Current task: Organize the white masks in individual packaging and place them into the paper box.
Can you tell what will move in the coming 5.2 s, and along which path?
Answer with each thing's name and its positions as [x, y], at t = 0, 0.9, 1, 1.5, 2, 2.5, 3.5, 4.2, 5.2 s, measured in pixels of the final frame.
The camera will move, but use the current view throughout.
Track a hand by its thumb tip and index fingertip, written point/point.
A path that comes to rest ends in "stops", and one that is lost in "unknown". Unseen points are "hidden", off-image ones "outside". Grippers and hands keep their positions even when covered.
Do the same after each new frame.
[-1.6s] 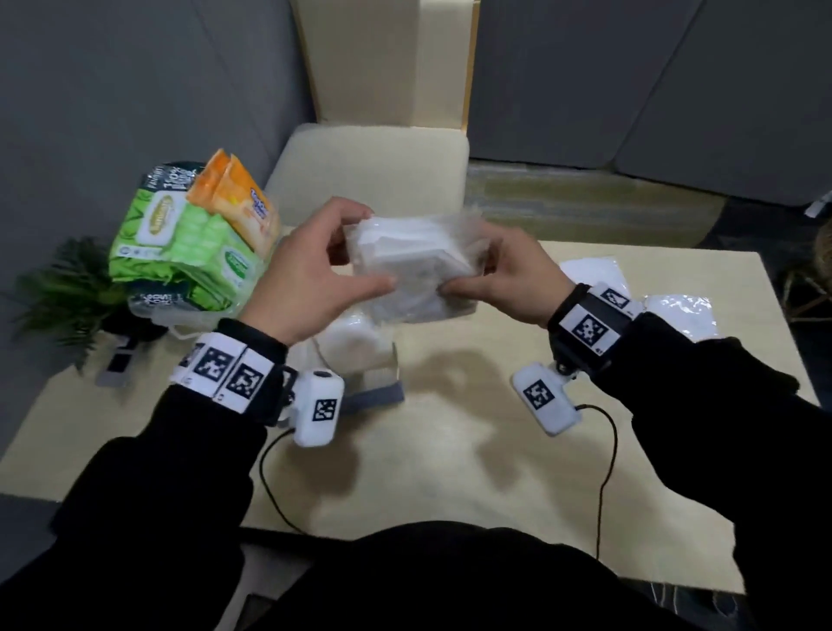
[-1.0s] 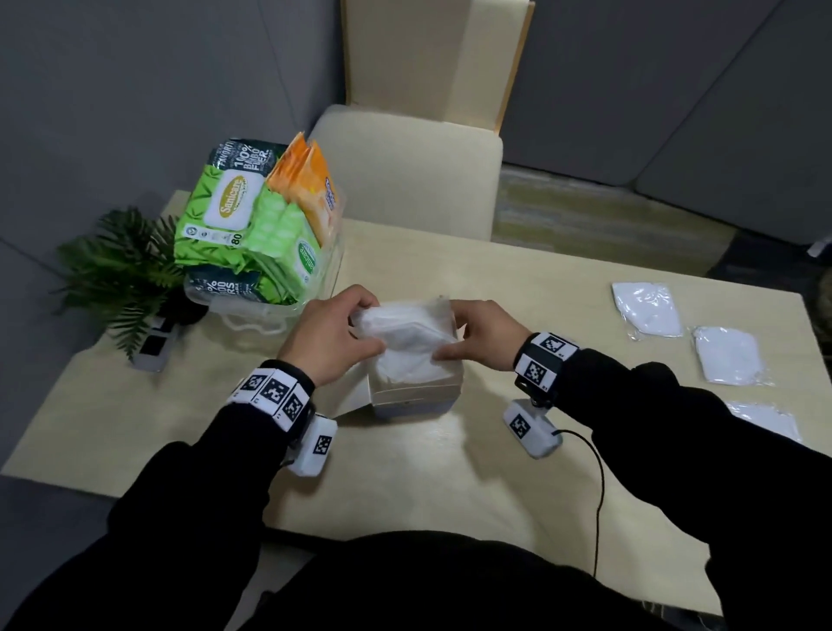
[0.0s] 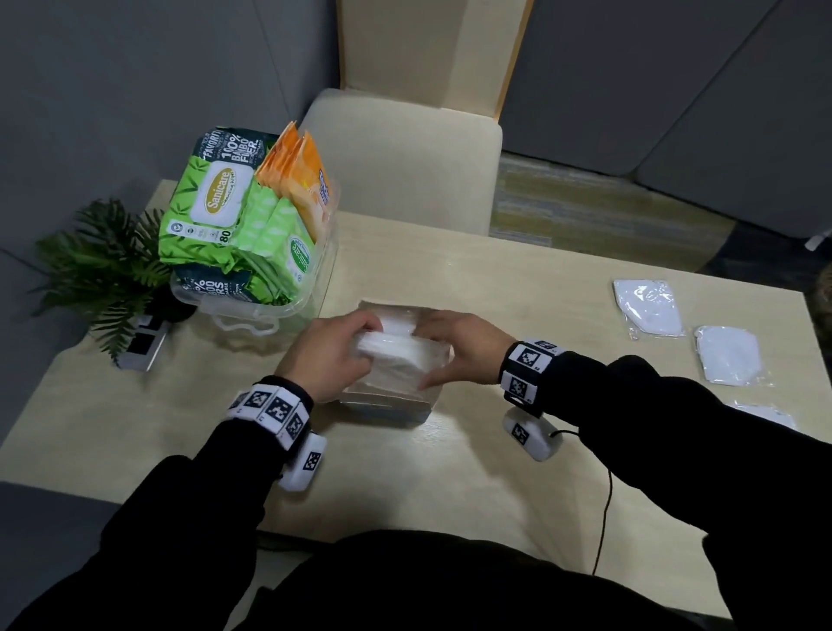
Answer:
individually wrapped white mask: [647, 307] [647, 307] [647, 307] [647, 307] [653, 303] [613, 348] [632, 341] [628, 391] [620, 383]
individually wrapped white mask: [728, 355] [728, 355] [728, 355] [728, 355] [736, 352] [685, 373] [657, 387] [609, 419] hidden
individually wrapped white mask: [767, 416] [767, 416] [767, 416] [767, 416] [767, 416] [767, 416] [778, 450] [698, 438] [698, 451]
left hand: [366, 361]/[378, 334] [401, 333]/[394, 318] [436, 316]/[431, 309] [667, 368]/[674, 330] [637, 352]/[654, 324] [599, 374]/[603, 351] [642, 351]/[617, 301] [606, 387]/[635, 347] [625, 381]/[627, 340]
right hand: [419, 383]/[416, 336] [463, 353]/[465, 330] [500, 353]/[505, 333] [718, 398]/[730, 382] [720, 403]/[716, 377] [694, 405]/[689, 385] [725, 437]/[720, 415] [723, 450]/[747, 424] [738, 468]/[743, 451]

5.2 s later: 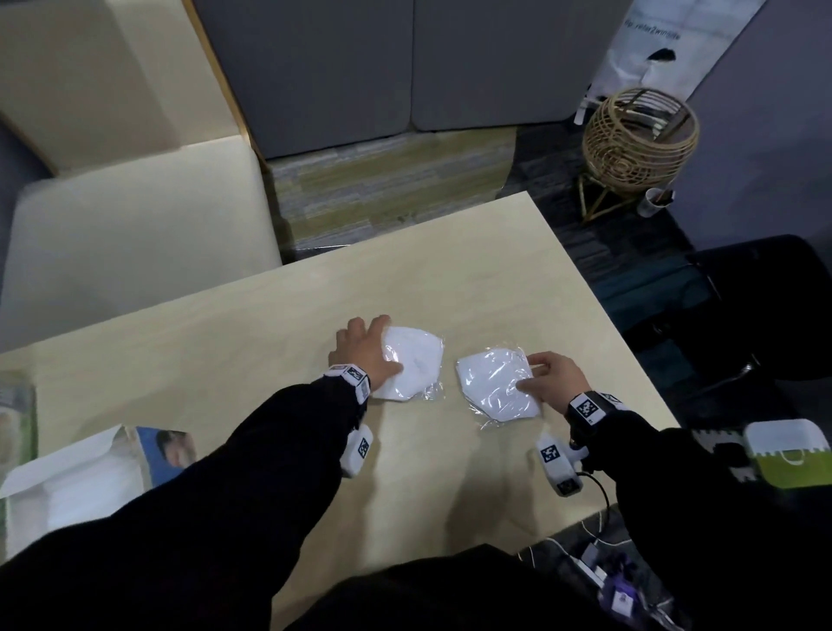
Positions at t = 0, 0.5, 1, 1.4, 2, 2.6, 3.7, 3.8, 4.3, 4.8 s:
blue and white KN95 paper box: [91, 484] [91, 484] [91, 484] [91, 484] [91, 484] [91, 484] [91, 484] [91, 484] [91, 484] [91, 511]
individually wrapped white mask: [408, 360] [376, 413] [373, 444] [374, 430] [374, 410] [343, 399] [1, 538] [30, 545] hidden hidden
individually wrapped white mask: hidden hidden hidden hidden [377, 413] [348, 401] [39, 528] [68, 533] hidden hidden
individually wrapped white mask: [497, 384] [479, 390] [387, 390] [372, 427] [371, 406] [337, 397] outside outside [34, 544] [29, 530]
left hand: [397, 364]/[386, 322] [365, 417]/[355, 380] [358, 397]/[350, 376] [357, 449]/[330, 414] [348, 435]/[352, 408] [334, 432]/[323, 410] outside [22, 578]/[11, 550] [53, 575]/[68, 560] [59, 573]/[56, 501]
right hand: [519, 388]/[522, 367] [513, 378]/[494, 358] [416, 364]/[406, 342] [420, 418]/[420, 394] [397, 424]/[385, 401] [370, 411]/[370, 401] [31, 537]/[38, 508] [68, 542]/[67, 518] [117, 559]/[116, 559] [88, 489]/[84, 444]

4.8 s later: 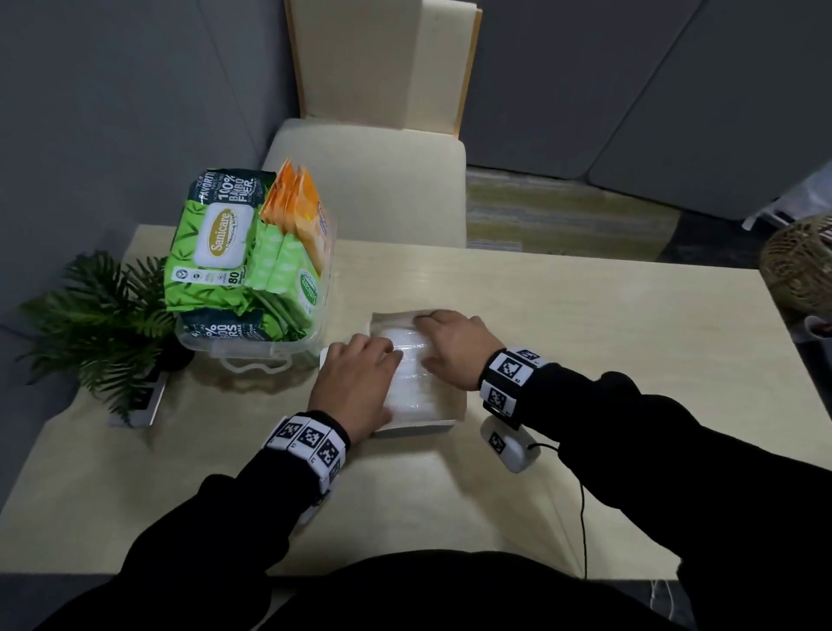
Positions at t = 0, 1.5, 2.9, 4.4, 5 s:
blue and white KN95 paper box: [413, 377] [460, 389] [502, 376] stops
left hand: [386, 412]/[396, 358] [443, 406]/[435, 371] [457, 354]/[435, 338] [464, 342]/[440, 329] [476, 381]/[447, 325]
right hand: [428, 359]/[422, 326] [483, 388]/[485, 363] [559, 349]/[565, 336] [575, 340]/[563, 340] [522, 403]/[517, 381]

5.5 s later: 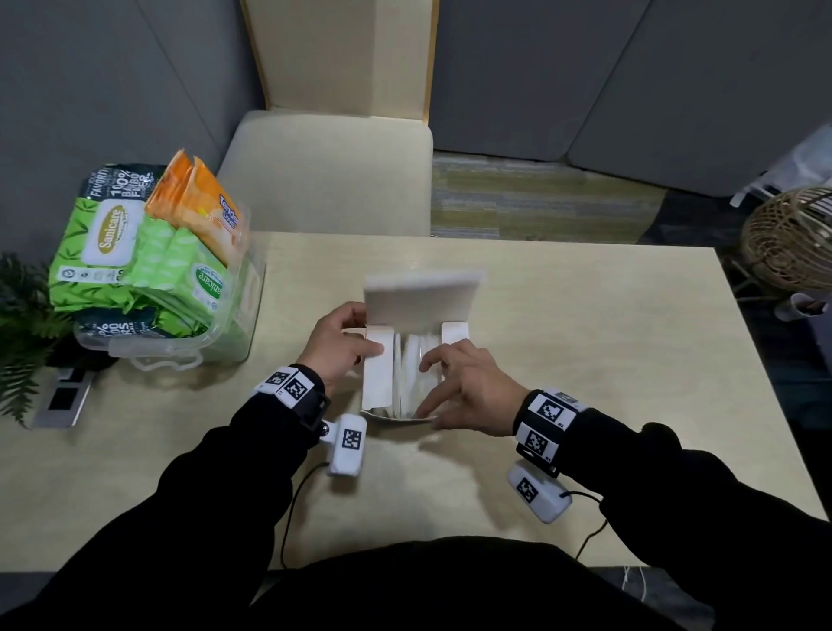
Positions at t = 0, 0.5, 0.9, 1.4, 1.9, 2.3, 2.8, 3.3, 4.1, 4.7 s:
blue and white KN95 paper box: [416, 367] [422, 377] [417, 372] [415, 364] [415, 361] [417, 360] [431, 334] [431, 337] stops
left hand: [377, 352]/[380, 325] [372, 365]/[385, 350] [393, 409]/[391, 354] [386, 393]/[393, 359] [407, 413]/[405, 386] [399, 400]/[409, 397] [416, 369]/[426, 362] [421, 376]/[421, 374] [423, 383]/[423, 385] [423, 383]/[426, 382]
right hand: [428, 424]/[416, 411] [467, 394]/[463, 384] [484, 401]/[454, 364] [455, 399]/[452, 380] [427, 400]/[426, 388] [428, 394]/[429, 394] [451, 371]/[447, 364] [449, 377]/[448, 376] [449, 383]/[450, 380] [450, 384]/[456, 384]

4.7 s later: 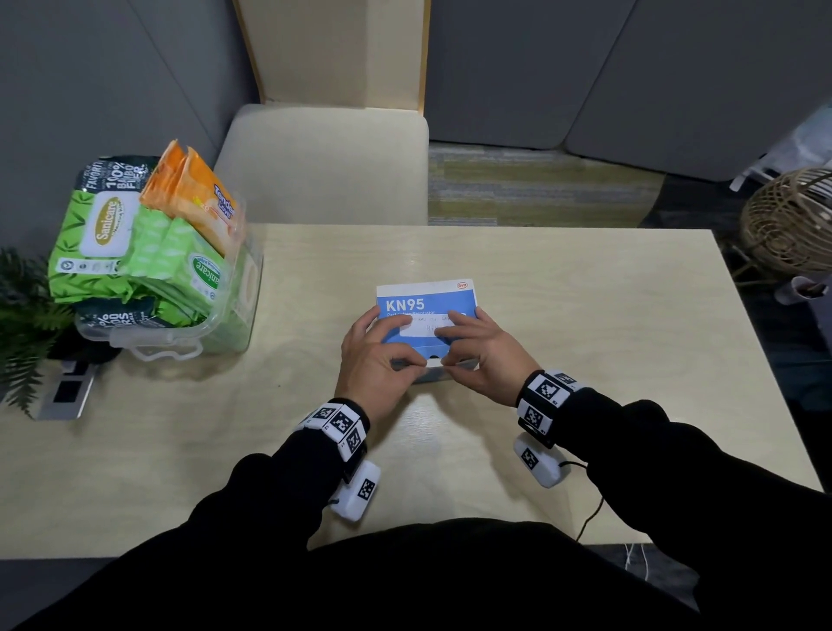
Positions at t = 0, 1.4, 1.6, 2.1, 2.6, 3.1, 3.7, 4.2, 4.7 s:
blue and white KN95 paper box: [426, 328] [425, 317] [421, 322] [371, 339] [324, 378] [333, 373] stops
left hand: [421, 367]/[424, 366] [383, 358]/[405, 326] [381, 358]/[392, 320] [339, 353]/[328, 344] [275, 371]/[276, 388] [293, 369]/[287, 363] [286, 368]/[283, 369] [288, 362]/[288, 366] [290, 373]/[287, 369]
right hand: [448, 368]/[454, 368] [452, 358]/[448, 314] [444, 363]/[454, 308] [396, 332]/[409, 320] [350, 389]/[372, 374] [363, 380]/[370, 330] [365, 377]/[367, 330] stops

